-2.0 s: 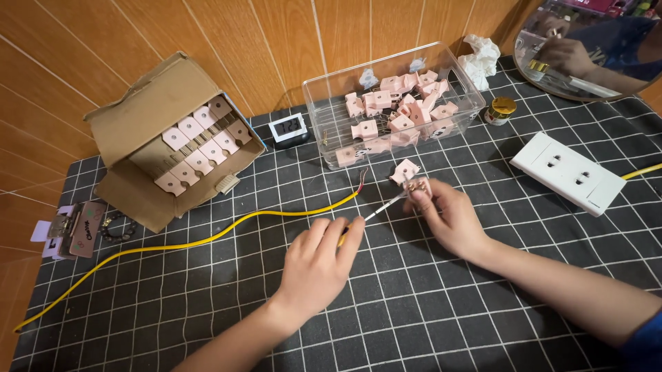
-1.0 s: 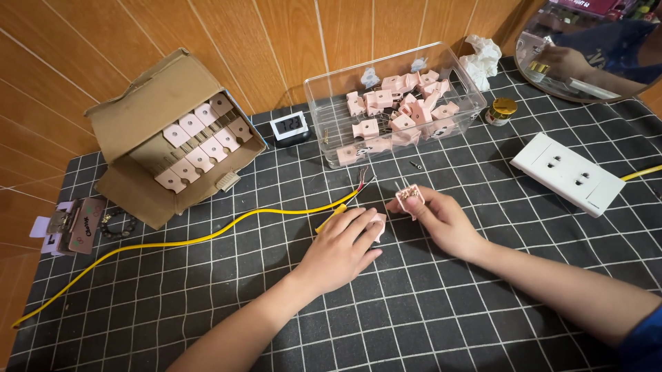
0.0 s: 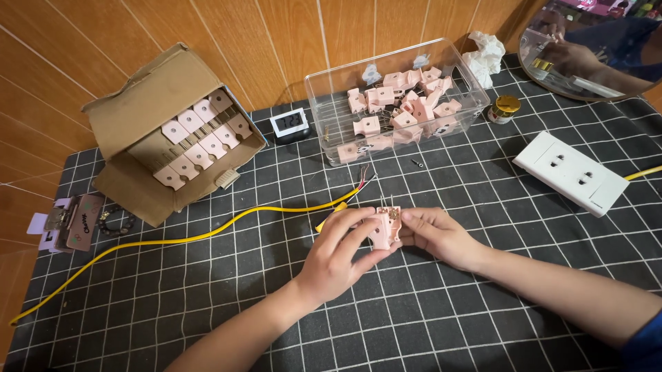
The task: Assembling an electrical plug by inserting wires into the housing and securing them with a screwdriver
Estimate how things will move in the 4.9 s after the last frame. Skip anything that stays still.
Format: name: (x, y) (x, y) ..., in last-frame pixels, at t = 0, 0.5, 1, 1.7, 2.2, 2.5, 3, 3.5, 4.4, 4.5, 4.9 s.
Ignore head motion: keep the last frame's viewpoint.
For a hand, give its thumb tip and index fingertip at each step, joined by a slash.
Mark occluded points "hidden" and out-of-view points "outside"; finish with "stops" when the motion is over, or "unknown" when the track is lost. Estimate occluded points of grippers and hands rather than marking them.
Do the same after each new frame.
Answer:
pink plug body with prongs: (392, 222) (389, 233) (417, 180) (390, 229) (417, 196) (418, 196) (420, 193) (415, 202) (416, 200) (410, 201) (404, 204)
left hand: (389, 248)/(378, 221) (392, 249)/(387, 224) (386, 244)/(386, 218) (362, 226)/(368, 211) (387, 251)/(391, 226) (386, 250)/(390, 224) (384, 252)/(398, 231) (372, 242)/(380, 237) (384, 252)/(387, 254) (385, 255)/(385, 263) (380, 254)/(382, 257)
right hand: (405, 212)/(389, 229) (396, 227)/(372, 231) (411, 186)/(410, 182) (390, 237)/(382, 231) (419, 192)/(398, 190) (420, 190)/(399, 191) (423, 188)/(403, 189) (415, 197)/(397, 197) (415, 198)/(400, 203) (411, 202)/(396, 205) (402, 212)/(392, 210)

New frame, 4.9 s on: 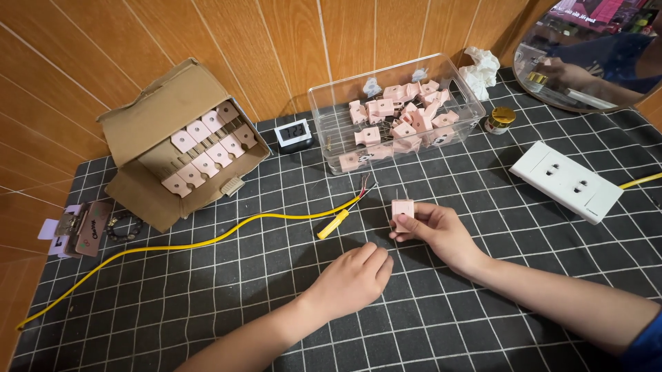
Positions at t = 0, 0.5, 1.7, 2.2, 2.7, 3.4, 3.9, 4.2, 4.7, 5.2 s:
yellow-handled screwdriver: (342, 216) (342, 216) (342, 216) (342, 216) (342, 216) (342, 216) (342, 216) (344, 216) (341, 193) (360, 212)
pink plug body with prongs: (402, 212) (399, 213) (384, 233) (359, 219) (370, 229) (387, 248) (385, 242) (401, 220) (410, 192) (406, 196)
left hand: (379, 260)/(382, 263) (365, 263)/(371, 273) (381, 242)/(369, 213) (358, 225)/(337, 192) (369, 236)/(352, 202) (383, 255)/(372, 212) (384, 251)/(371, 211) (344, 234)/(343, 211) (337, 210)/(335, 194) (364, 232)/(364, 221)
right hand: (400, 219)/(391, 217) (398, 227)/(388, 214) (382, 252)/(371, 230) (382, 255)/(373, 244) (385, 256)/(387, 252) (389, 239)/(390, 252) (386, 258)/(381, 246) (398, 233)/(394, 220) (408, 202)/(406, 194) (402, 209)/(403, 197)

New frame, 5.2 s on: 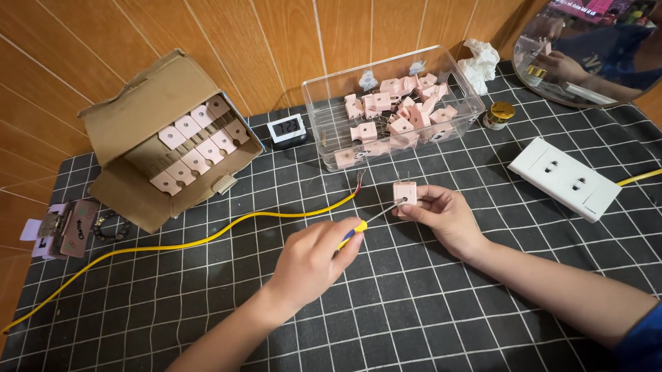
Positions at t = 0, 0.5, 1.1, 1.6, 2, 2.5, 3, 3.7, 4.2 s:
yellow-handled screwdriver: (360, 227) (362, 229) (358, 232) (355, 236) (356, 235) (364, 240) (361, 242) (358, 247) (344, 240)
left hand: (362, 235)/(362, 223) (365, 248)/(368, 232) (369, 242)/(359, 219) (360, 234)/(371, 230) (364, 238)/(363, 218) (361, 238)/(370, 235) (369, 247)/(360, 218) (370, 245)/(354, 222) (354, 237)/(351, 225)
right hand: (400, 208)/(401, 196) (399, 218)/(402, 207) (399, 213)/(404, 207) (394, 214)/(404, 204) (397, 208)/(405, 201) (399, 211)/(408, 207) (398, 214)/(406, 208) (398, 213)/(404, 207) (402, 210)/(399, 192)

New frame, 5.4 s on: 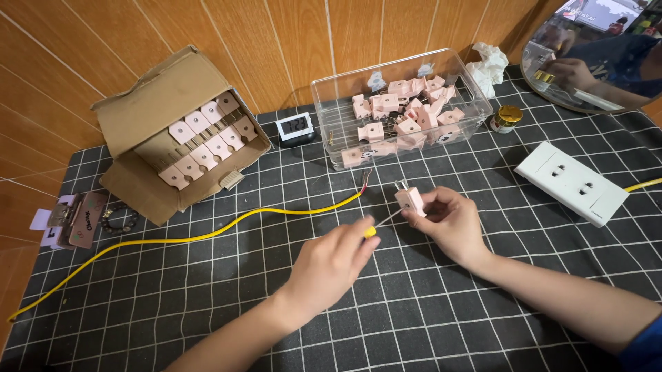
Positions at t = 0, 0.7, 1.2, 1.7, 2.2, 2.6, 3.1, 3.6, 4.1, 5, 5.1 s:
yellow-handled screwdriver: (369, 231) (379, 234) (382, 232) (380, 235) (382, 236) (379, 238) (380, 229) (364, 240) stops
pink plug body with prongs: (411, 202) (424, 196) (422, 199) (416, 206) (420, 202) (410, 209) (428, 181) (394, 229) (392, 232) (384, 223) (383, 224)
left hand: (378, 244)/(372, 223) (376, 240)/(390, 235) (375, 235)/(389, 225) (360, 251)/(374, 229) (378, 238)/(389, 255) (372, 248)/(369, 240) (374, 235)/(374, 224) (380, 236)/(382, 204) (381, 243)/(384, 220) (375, 234)/(371, 212) (374, 234)/(372, 215)
right hand: (405, 215)/(412, 207) (422, 205)/(432, 195) (419, 207)/(431, 200) (413, 220)/(420, 215) (418, 212)/(428, 201) (414, 220)/(419, 208) (416, 193)/(428, 180) (393, 244)/(388, 223) (396, 239)/(391, 217) (401, 230)/(394, 208) (401, 229)/(391, 207)

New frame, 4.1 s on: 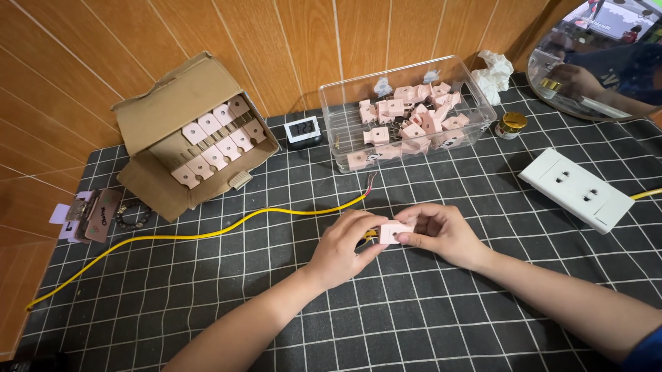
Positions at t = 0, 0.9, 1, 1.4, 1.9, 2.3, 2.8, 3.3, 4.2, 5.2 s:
pink plug body with prongs: (394, 232) (386, 223) (385, 224) (386, 225) (385, 231) (388, 241) (386, 240) (398, 246) (398, 239) (230, 160)
left hand: (383, 243)/(386, 221) (377, 234)/(373, 213) (376, 234)/(374, 215) (379, 237)/(376, 216) (382, 243)/(370, 221) (391, 253)/(386, 224) (391, 251)/(390, 219) (400, 264)/(396, 239) (391, 249)/(396, 221) (220, 167)/(213, 157)
right hand: (398, 240)/(394, 218) (403, 231)/(396, 209) (403, 230)/(394, 208) (403, 229)/(392, 206) (402, 234)/(391, 227) (396, 248)/(388, 232) (397, 250)/(392, 219) (398, 260)/(399, 232) (402, 241)/(401, 226) (396, 245)/(390, 226)

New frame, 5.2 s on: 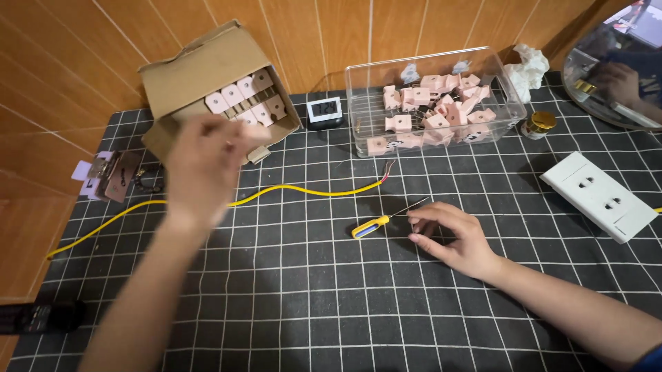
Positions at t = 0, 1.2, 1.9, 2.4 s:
pink plug body with prongs: (254, 132) hidden (211, 106) (211, 106)
left hand: (245, 138)/(239, 127) (220, 126)/(213, 121) (397, 132)/(397, 118) (381, 146)/(373, 135)
right hand: (410, 234)/(406, 214) (409, 233)/(404, 227) (409, 235)/(405, 236) (410, 233)/(407, 233)

